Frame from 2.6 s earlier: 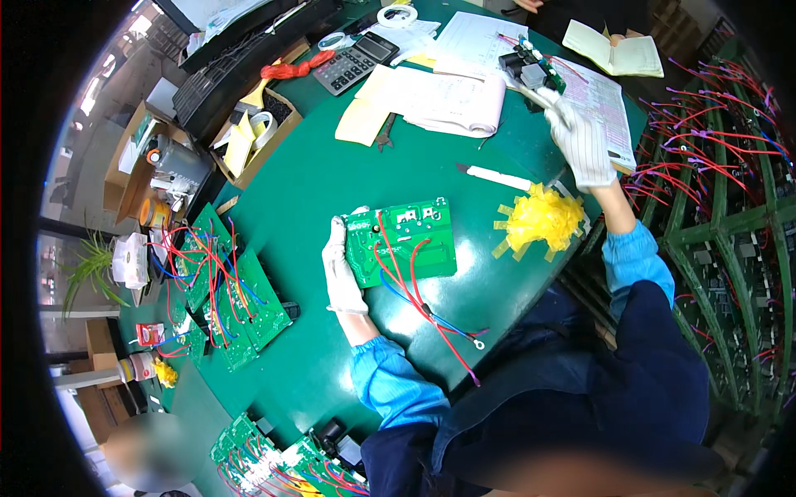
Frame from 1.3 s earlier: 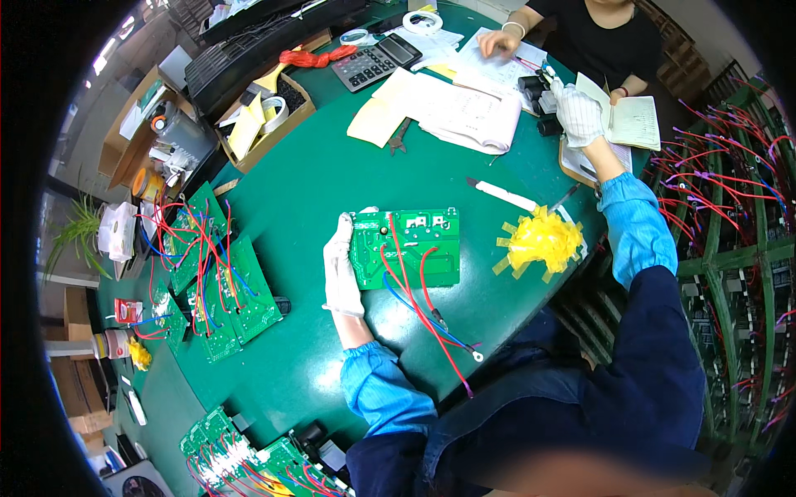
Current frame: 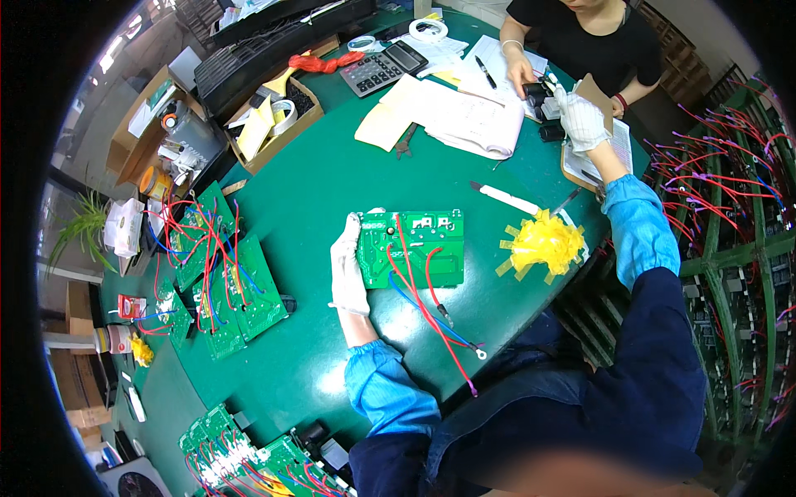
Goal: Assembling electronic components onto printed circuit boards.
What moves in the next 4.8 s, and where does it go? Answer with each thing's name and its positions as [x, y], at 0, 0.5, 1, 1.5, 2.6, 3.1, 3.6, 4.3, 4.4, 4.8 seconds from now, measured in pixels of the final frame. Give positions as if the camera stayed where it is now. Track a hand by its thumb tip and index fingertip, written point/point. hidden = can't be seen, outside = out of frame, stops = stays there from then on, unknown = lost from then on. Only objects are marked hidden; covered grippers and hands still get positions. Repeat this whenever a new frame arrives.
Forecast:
scraper knife with white taped handle: [553, 86] [547, 97] [394, 214] [374, 223] hidden hidden [366, 225] [447, 181] [452, 211] [433, 226]
green circuit board with black components: [547, 107] [563, 114] [518, 131] hidden hidden hidden hidden hidden hidden hidden
left hand: [351, 218]/[380, 214] [355, 229]/[358, 209] [349, 224]/[370, 213] [364, 227]/[367, 211] [364, 229]/[373, 217] [363, 231]/[373, 217] [358, 233]/[369, 222] [360, 227]/[369, 219] [360, 229]/[369, 219] [362, 232]/[370, 227]
right hand: [567, 104]/[559, 89] [563, 107]/[562, 105] [409, 198]/[409, 192] [370, 207]/[363, 197] unknown

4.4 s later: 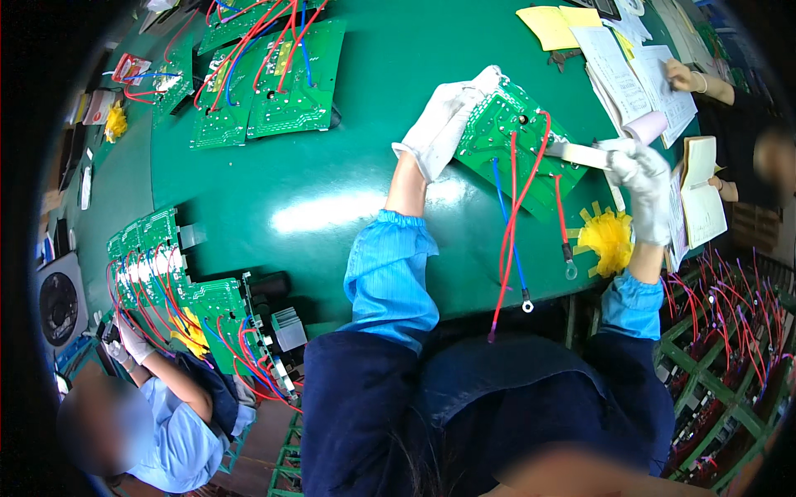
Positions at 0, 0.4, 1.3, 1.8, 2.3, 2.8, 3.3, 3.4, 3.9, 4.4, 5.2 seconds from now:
scraper knife with white taped handle: [582, 154] [562, 152] [549, 164] [560, 162] [547, 165] [566, 220] [544, 184] [542, 181] [541, 182] [541, 184] [531, 183]
left hand: [486, 94]/[496, 92] [485, 98]/[493, 100] [487, 101]/[492, 95] [472, 96]/[477, 90] [477, 78]/[494, 89] [483, 83]/[497, 89] [479, 82]/[494, 84] [480, 87]/[492, 85] [475, 81]/[491, 87] [477, 87]/[491, 84] [477, 91]/[488, 92]
right hand: [615, 153]/[604, 141] [579, 163]/[580, 142] [572, 174]/[569, 155] [581, 167]/[579, 147] [583, 176]/[556, 151] [569, 229]/[574, 204] [550, 200]/[553, 181] [550, 198]/[554, 179] [550, 197]/[553, 181] [552, 204]/[554, 185] [547, 216]/[542, 186]

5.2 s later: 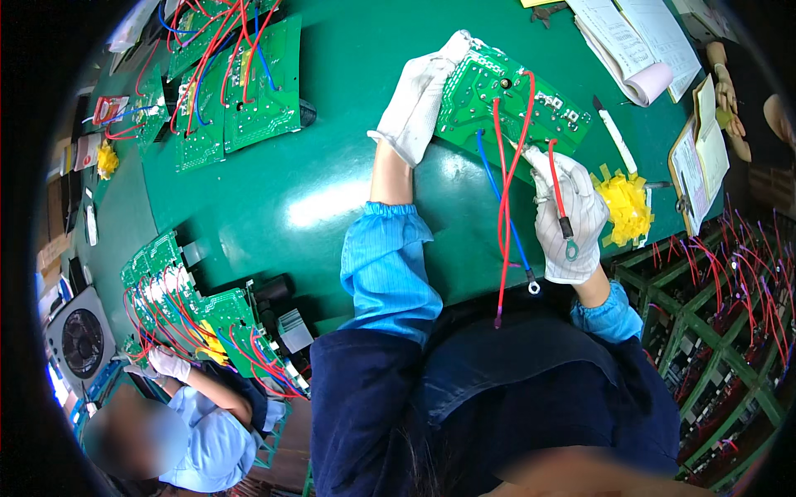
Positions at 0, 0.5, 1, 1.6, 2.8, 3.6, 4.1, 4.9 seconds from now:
scraper knife with white taped handle: [524, 153] [522, 156] [515, 149] [631, 114] [487, 93] stops
right hand: [547, 186]/[535, 155] [533, 179]/[527, 159] [536, 170]/[526, 151] [650, 131]/[649, 108] [502, 83]/[489, 64] [503, 85]/[492, 64] stops

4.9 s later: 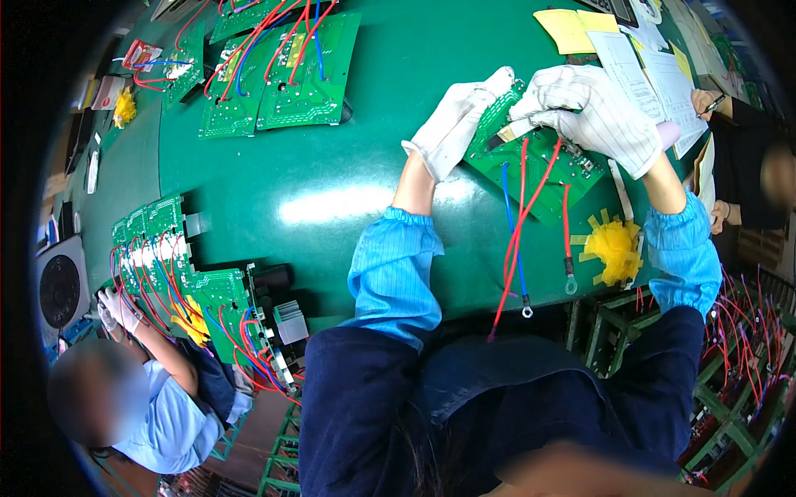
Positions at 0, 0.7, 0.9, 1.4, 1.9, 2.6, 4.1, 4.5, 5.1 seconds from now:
green circuit board with red and blue wires: [535, 153] [536, 153] [535, 153] [535, 154] [528, 155] [497, 171] [448, 128] [489, 155] [501, 179]
scraper knife with white taped handle: [519, 128] [523, 131] [519, 128] [575, 62] [603, 127] [571, 165] [569, 178] [578, 197] [579, 204]
left hand: [493, 102]/[499, 97] [493, 100]/[499, 96] [489, 99]/[496, 93] [495, 95]/[506, 92] [496, 73]/[521, 99] [441, 101]/[458, 79] [370, 94]/[370, 70] [372, 110]/[385, 103] [422, 131]/[431, 112]
right hand: [536, 123]/[532, 102] [537, 123]/[528, 108] [534, 126]/[526, 110] [601, 77]/[588, 57] [602, 146]/[588, 140] [571, 187]/[550, 192] [549, 191]/[555, 190] [555, 206]/[560, 200] [556, 224]/[560, 210]

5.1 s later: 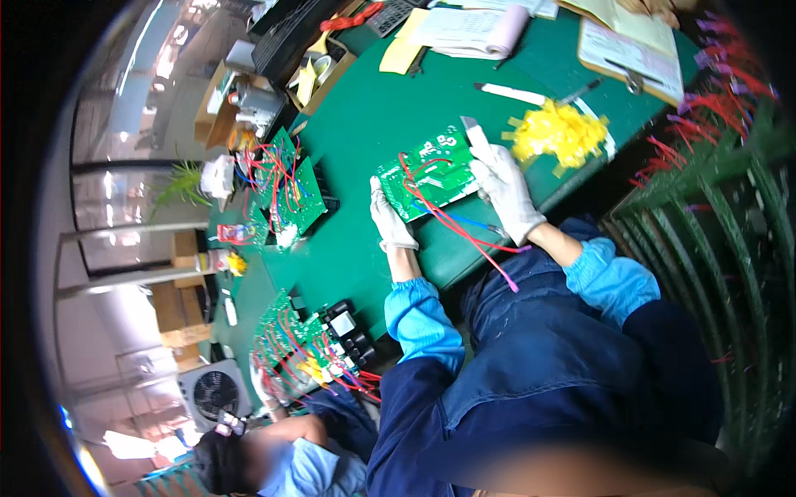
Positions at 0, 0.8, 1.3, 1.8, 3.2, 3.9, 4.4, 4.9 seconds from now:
green circuit board with red and blue wires: [429, 174] [447, 186] [445, 187] [448, 183] [465, 223] [468, 224] [469, 224] [477, 223]
scraper knife with white taped handle: [478, 139] [496, 131] [499, 130] [500, 127] [432, 173] [437, 185] [423, 172] [402, 158]
left hand: [373, 186]/[379, 172] [387, 205]/[394, 197] [389, 203]/[396, 191] [393, 196]/[398, 184] [412, 207]/[428, 210] [417, 209]/[431, 209] [420, 220]/[422, 205] [423, 221]/[421, 204]
right hand: [472, 167]/[474, 156] [480, 150]/[485, 139] [482, 150]/[485, 141] [483, 147]/[487, 140] [434, 175]/[427, 171] [438, 184]/[435, 179] [429, 189]/[416, 174] [415, 171]/[386, 149]

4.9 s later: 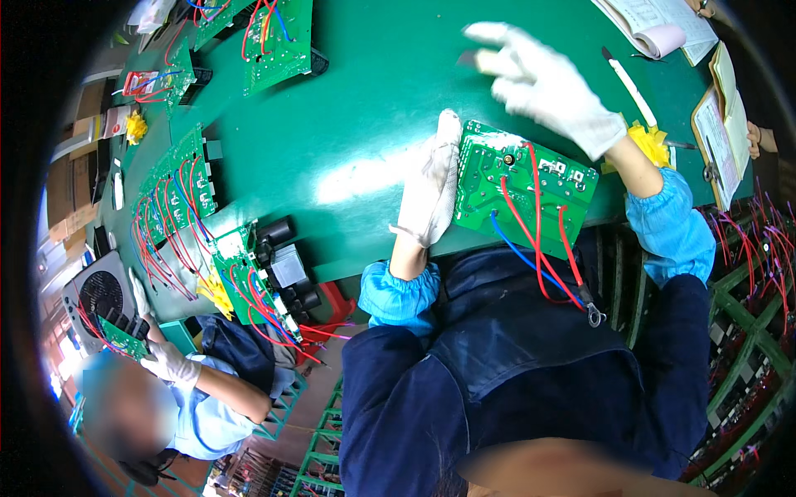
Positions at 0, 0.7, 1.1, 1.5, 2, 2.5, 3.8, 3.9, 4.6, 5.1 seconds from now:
green circuit board with red and blue wires: [524, 189] [524, 183] [509, 183] [508, 94] [506, 107] [505, 108] [531, 118] stops
scraper knife with white taped handle: [494, 62] [585, 160] [603, 165] [558, 169] [543, 176] [574, 115] [560, 162] [556, 159] [545, 163] [548, 160]
left hand: [455, 149]/[453, 121] [452, 117]/[461, 140] [410, 138]/[425, 123] [409, 146]/[422, 118] [376, 135]/[406, 120] [390, 135]/[415, 118] [476, 137]/[457, 112] [477, 137]/[461, 114] [470, 146]/[463, 124] [473, 143]/[455, 115]
right hand: [499, 90]/[476, 36] [581, 196]/[568, 152] [578, 165]/[562, 158] [553, 154]/[536, 131] [545, 182]/[522, 158] [587, 102]/[580, 76] [574, 187]/[573, 160] [574, 179]/[573, 152] [569, 183]/[558, 170] [573, 176]/[560, 159]

